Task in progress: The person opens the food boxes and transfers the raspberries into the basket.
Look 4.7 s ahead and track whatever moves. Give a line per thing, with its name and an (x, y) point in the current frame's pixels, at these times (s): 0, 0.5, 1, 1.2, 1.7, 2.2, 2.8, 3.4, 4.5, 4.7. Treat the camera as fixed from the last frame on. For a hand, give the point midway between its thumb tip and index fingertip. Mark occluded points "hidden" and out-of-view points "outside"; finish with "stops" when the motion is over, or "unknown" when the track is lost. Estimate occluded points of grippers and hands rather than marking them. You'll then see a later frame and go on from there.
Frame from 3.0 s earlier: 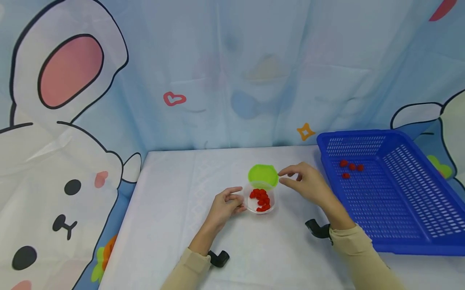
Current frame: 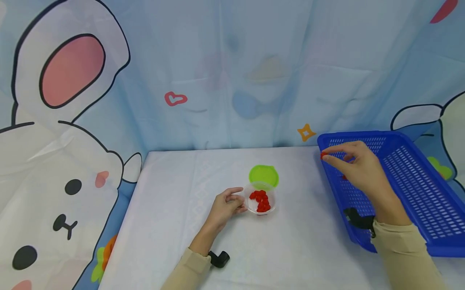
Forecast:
red raspberry: (323, 155) (353, 151) (352, 160) (351, 164) (349, 173) stops
right hand: (332, 155) (362, 149) (362, 164) (360, 167) (348, 149) (312, 156) (280, 178) (275, 191) (271, 196) (272, 194)

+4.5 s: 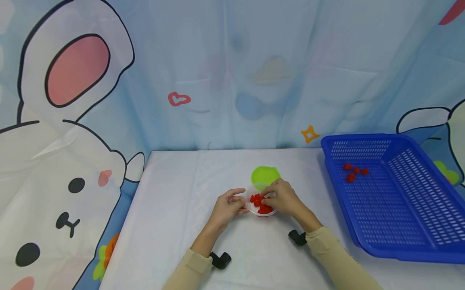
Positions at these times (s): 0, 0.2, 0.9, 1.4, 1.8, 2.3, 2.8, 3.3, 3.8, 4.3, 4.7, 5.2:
red raspberry: (264, 197) (264, 198) (273, 187) (307, 169) (344, 153) (358, 168) (360, 176) (365, 177) stops
right hand: (273, 198) (274, 196) (285, 187) (317, 170) (352, 153) (369, 164) (370, 174) (349, 155) (302, 170) (283, 184) (276, 196) (278, 207)

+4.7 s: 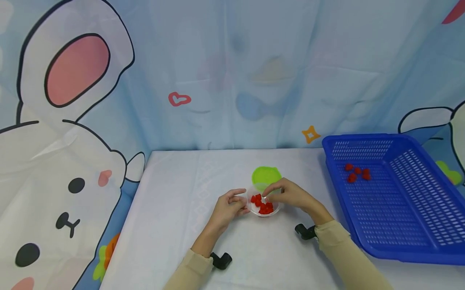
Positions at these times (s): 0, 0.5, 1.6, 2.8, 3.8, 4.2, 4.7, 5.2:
red raspberry: (264, 207) hidden hidden (267, 207) (266, 201) (270, 196) (290, 184) (337, 161)
right hand: (276, 196) (278, 207) (277, 208) (277, 208) (276, 199) (284, 192) (303, 181) (348, 158)

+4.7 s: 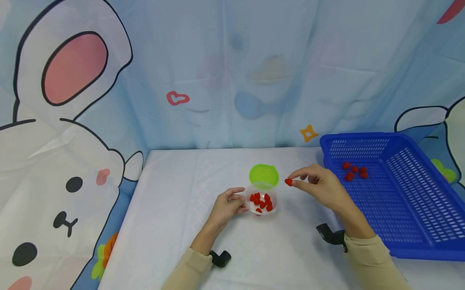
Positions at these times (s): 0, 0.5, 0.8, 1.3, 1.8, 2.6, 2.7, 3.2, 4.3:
red raspberry: (288, 182) (335, 159) (349, 159) (356, 169) (358, 175) stops
right hand: (302, 179) (345, 157) (358, 156) (371, 167) (371, 168) (329, 154) (321, 157) (290, 177) (276, 203)

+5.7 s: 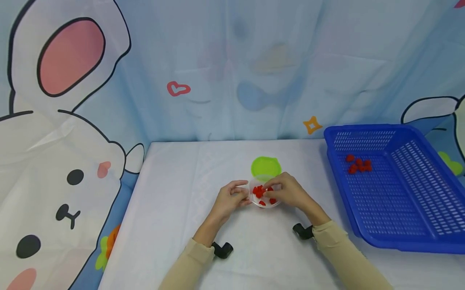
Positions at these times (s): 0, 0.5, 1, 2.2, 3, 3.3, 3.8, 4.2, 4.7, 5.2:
red raspberry: (264, 192) (270, 186) (284, 178) (354, 152) (352, 165) (344, 163) (344, 163) hidden hidden hidden
right hand: (275, 191) (282, 185) (296, 178) (363, 150) (363, 163) (364, 159) (347, 147) (322, 156) (292, 172) (277, 185)

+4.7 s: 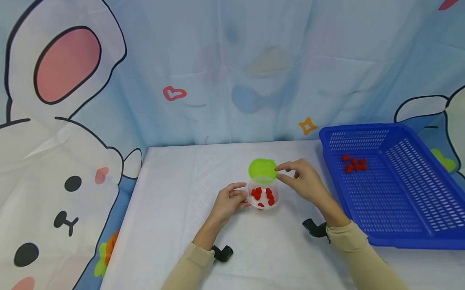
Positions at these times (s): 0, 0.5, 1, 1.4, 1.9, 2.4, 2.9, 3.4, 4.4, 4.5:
red raspberry: (257, 197) (257, 197) (257, 197) (257, 197) (257, 197) (260, 194) (265, 185) (277, 178) (342, 146) (342, 147)
right hand: (289, 173) (274, 186) (271, 192) (272, 196) (272, 195) (271, 193) (280, 185) (291, 178) (354, 147) (355, 148)

